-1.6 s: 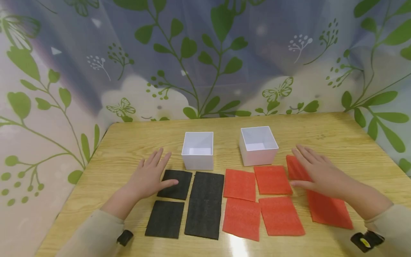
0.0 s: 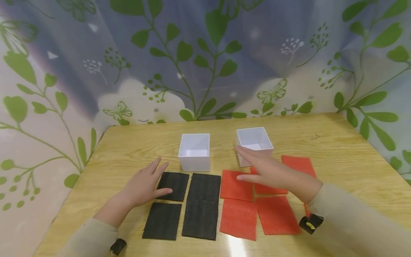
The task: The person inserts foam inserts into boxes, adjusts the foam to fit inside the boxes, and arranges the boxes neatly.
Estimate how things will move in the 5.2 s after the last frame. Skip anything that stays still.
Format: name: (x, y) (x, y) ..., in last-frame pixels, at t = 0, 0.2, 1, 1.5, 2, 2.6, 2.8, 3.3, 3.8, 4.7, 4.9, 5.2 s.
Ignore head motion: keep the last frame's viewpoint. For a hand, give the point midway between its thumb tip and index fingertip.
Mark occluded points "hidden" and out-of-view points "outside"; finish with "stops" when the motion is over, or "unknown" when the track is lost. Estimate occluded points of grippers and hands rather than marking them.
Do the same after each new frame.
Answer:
left hand: (172, 174) (173, 174) (176, 176) (178, 178) (177, 185) (178, 184) (178, 184) (178, 184) (177, 185) (176, 183) stops
right hand: (235, 161) (232, 161) (208, 149) (204, 143) (203, 143) (205, 145) stops

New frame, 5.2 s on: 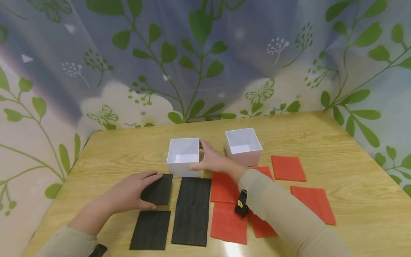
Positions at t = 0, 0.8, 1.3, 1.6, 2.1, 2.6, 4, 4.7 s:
black foam square: (157, 189) (154, 181) (155, 176) (155, 175) (158, 170) (161, 168) (167, 161) (170, 156)
left hand: (163, 188) (160, 181) (161, 176) (161, 174) (164, 170) (167, 167) (173, 161) (175, 157)

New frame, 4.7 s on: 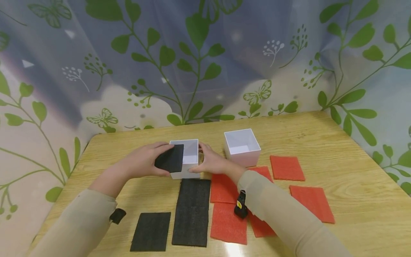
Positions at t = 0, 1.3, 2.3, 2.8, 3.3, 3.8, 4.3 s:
black foam square: (169, 158) (173, 155) (178, 153) (179, 153) stops
left hand: (174, 159) (177, 155) (183, 152) (185, 152) (187, 152) stops

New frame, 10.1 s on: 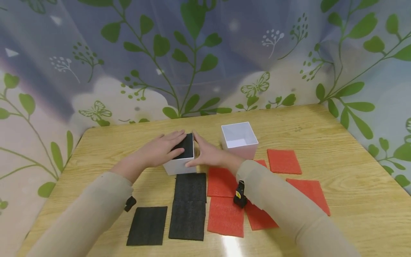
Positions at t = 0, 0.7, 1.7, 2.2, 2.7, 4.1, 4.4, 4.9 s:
left hand: (187, 142) (192, 143) (185, 141) (179, 140) (182, 141) (190, 145) (175, 148) (170, 149)

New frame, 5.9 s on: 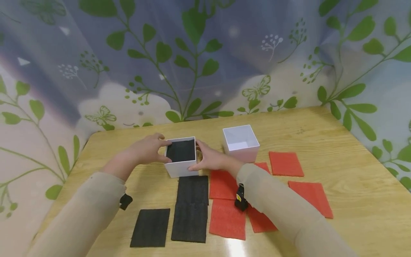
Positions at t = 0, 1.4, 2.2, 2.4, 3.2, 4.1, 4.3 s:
left hand: (173, 151) (188, 148) unknown

